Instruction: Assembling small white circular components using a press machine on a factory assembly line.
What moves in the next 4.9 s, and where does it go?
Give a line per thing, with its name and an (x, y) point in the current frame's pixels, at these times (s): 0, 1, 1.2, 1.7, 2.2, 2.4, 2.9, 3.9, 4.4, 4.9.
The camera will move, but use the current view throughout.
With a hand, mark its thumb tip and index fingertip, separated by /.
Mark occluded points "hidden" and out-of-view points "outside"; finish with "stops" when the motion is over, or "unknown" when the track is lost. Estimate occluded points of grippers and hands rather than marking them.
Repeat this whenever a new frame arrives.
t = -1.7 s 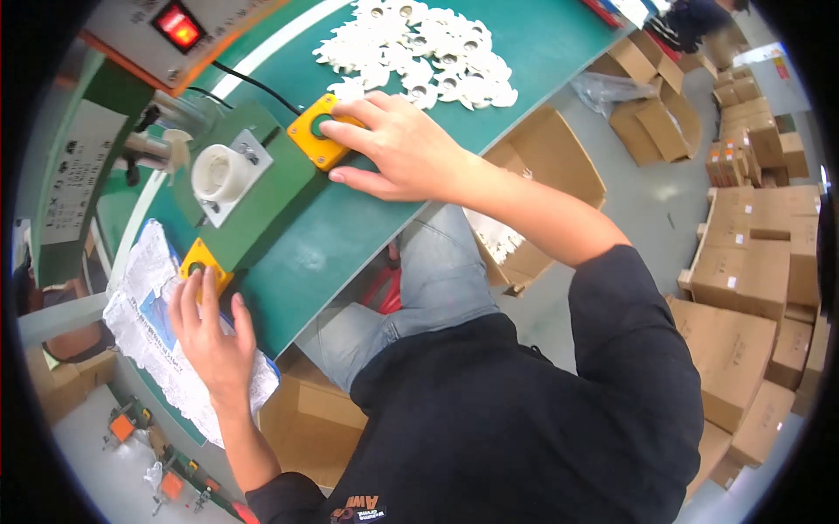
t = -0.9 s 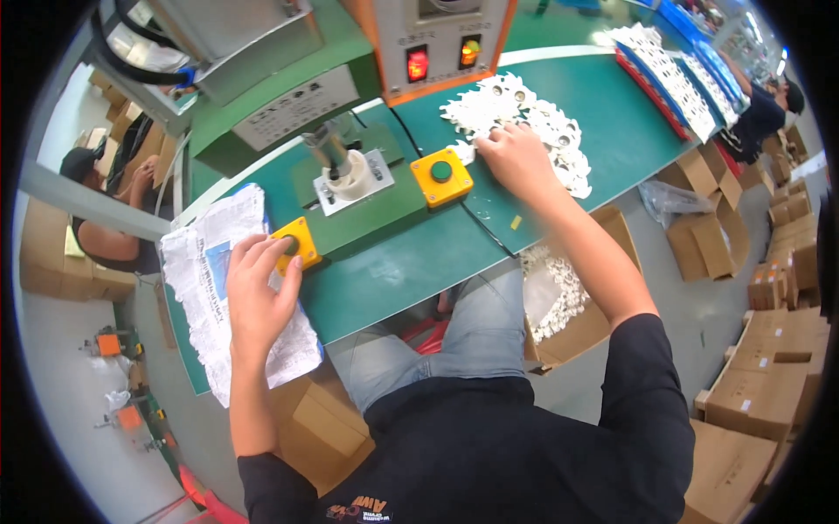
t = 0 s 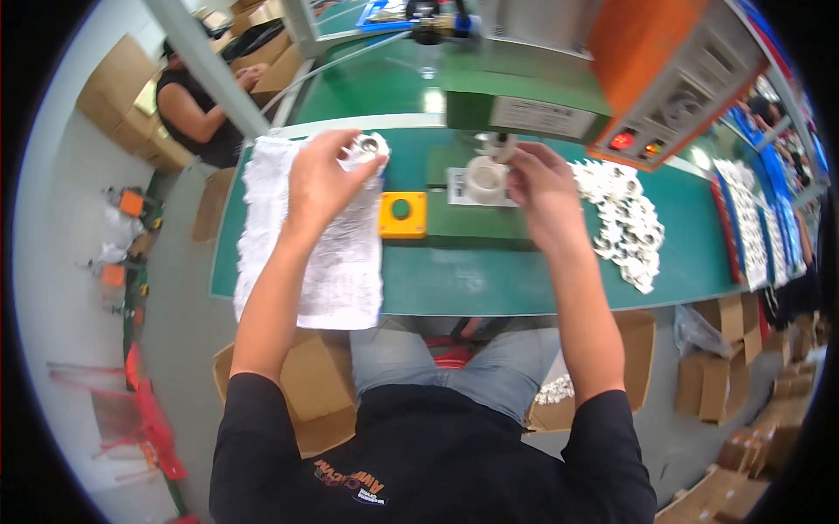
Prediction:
white plastic impeller with metal insert: (368, 148) (273, 164) (259, 168) (272, 164) stops
white plastic impeller with metal insert: (498, 147) (495, 158) (495, 158) (495, 158) (495, 158) (495, 158) (495, 158) (295, 159) (295, 156) (284, 164)
left hand: (373, 159)/(353, 136) (286, 166)/(265, 163) (269, 166)/(249, 159) (380, 239)/(388, 217) (391, 230)/(398, 206) (398, 222)/(400, 202) (470, 188)/(457, 146) (305, 168)/(288, 149) (306, 164)/(292, 146) (299, 172)/(283, 154)
right hand: (512, 149)/(502, 148) (535, 189)/(532, 179) (535, 205)/(541, 193) (534, 240)/(549, 220) (553, 215)/(563, 209) (585, 192)/(591, 189) (589, 197)/(592, 192) (518, 174)/(508, 156) (534, 194)/(530, 184) (548, 228)/(552, 213)

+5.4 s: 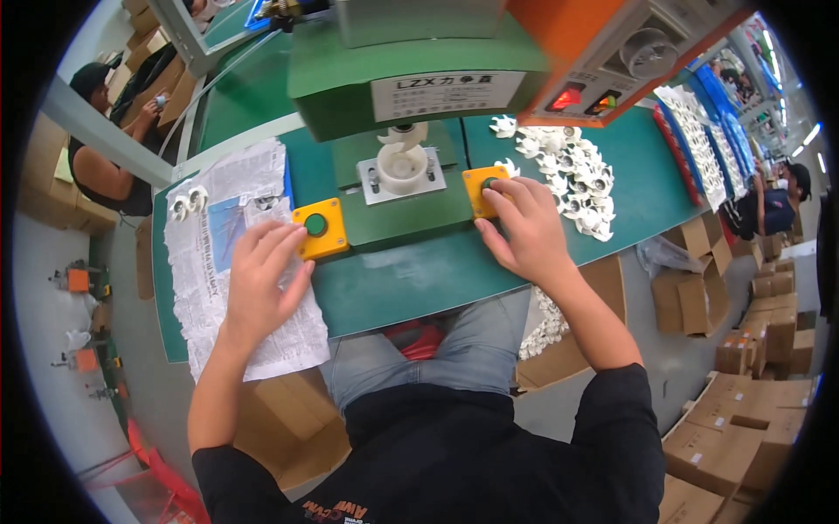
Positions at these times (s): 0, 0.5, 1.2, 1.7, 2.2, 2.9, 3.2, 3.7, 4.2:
white plastic impeller with metal insert: (402, 135) (402, 135) (402, 135) (402, 135) (401, 136) (215, 184) (228, 186) stops
white plastic impeller with metal insert: hidden hidden (504, 126) (504, 122) (487, 117) (420, 133) (409, 148) stops
left hand: (297, 264)/(297, 230) (321, 264)/(325, 224) (286, 212)/(281, 183) (271, 207)/(268, 179) (417, 152)/(387, 111) (234, 183)/(217, 166) (210, 196)/(196, 175) (204, 213)/(193, 189) (194, 211)/(185, 192)
right hand: (484, 224)/(489, 195) (490, 221)/(494, 187) (506, 134)/(507, 122) (501, 124)/(508, 119) (506, 103)/(499, 112) (450, 125)/(432, 128) (383, 231)/(383, 218) (219, 200)/(204, 176) (226, 198)/(216, 179)

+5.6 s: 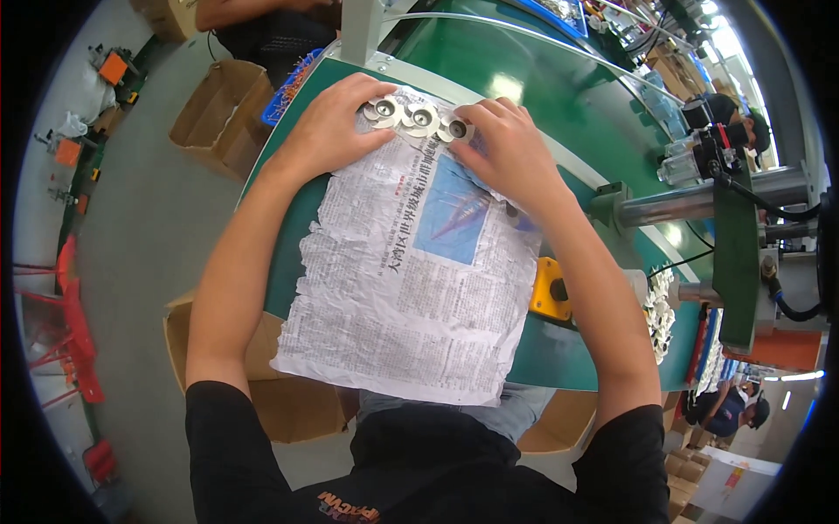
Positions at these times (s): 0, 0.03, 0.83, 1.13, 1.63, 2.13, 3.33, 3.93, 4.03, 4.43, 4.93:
white plastic impeller with metal insert: (668, 300) (668, 300) (668, 300) (668, 300) (668, 300) (671, 288) (470, 138) (468, 136) (464, 133) (518, 161) (518, 161)
left hand: (388, 133)/(393, 91) (390, 133)/(396, 91) (531, 312)/(570, 284) (527, 305)/(566, 278) (558, 297)/(574, 267) (651, 285)/(652, 244) (463, 152)/(457, 118) (464, 147)/(457, 118) (461, 145)/(456, 116) (514, 229)/(528, 195) (531, 297)/(544, 272)
right hand: (461, 144)/(461, 119) (464, 145)/(465, 119) (616, 331)/(636, 317) (621, 330)/(633, 320) (624, 307)/(628, 297) (663, 294)/(657, 291) (654, 315)/(641, 303) (648, 333)/(639, 320) (645, 335)/(638, 322) (621, 337)/(638, 324) (615, 333)/(631, 319)

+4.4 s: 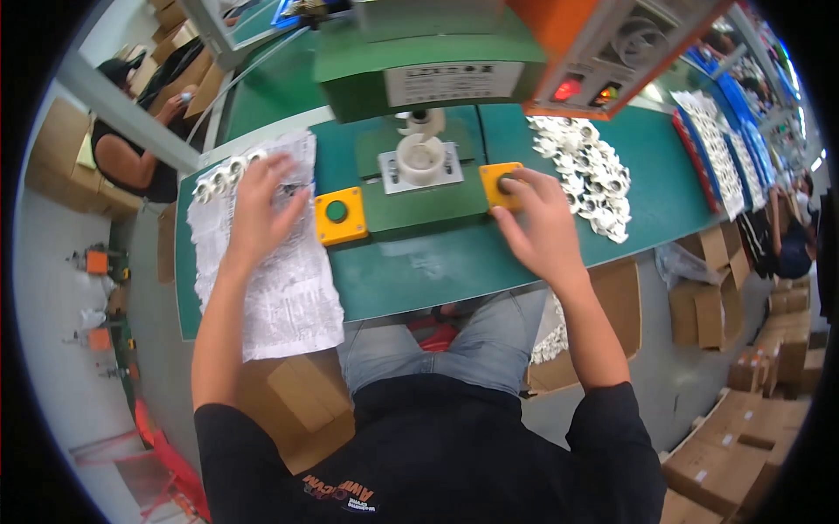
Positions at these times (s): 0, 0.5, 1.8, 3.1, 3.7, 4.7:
white plastic impeller with metal insert: (422, 123) (422, 123) (340, 137) (273, 156) stops
left hand: (303, 198)/(294, 169) (333, 238)/(330, 211) (348, 150)/(332, 121) (328, 221)/(329, 194) (316, 241)/(328, 216) (421, 139)/(399, 106)
right hand: (501, 211)/(510, 184) (497, 211)/(505, 184) (445, 115)/(440, 121) (508, 201)/(515, 180) (518, 174)/(529, 164) (490, 118)/(487, 122)

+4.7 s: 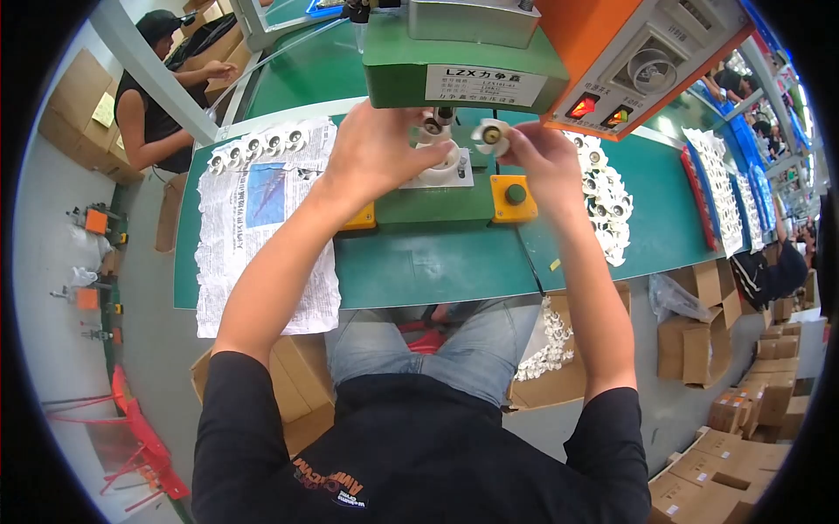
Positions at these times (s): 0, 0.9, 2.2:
white plastic impeller with metal insert: (433, 127) (323, 130) (324, 130)
white plastic impeller with metal insert: (492, 135) (442, 139) (442, 139)
left hand: (443, 140)/(426, 107) (327, 143)/(320, 116) (357, 205)/(348, 184)
right hand: (510, 130)/(506, 134) (494, 140)/(482, 137) (539, 143)/(546, 144)

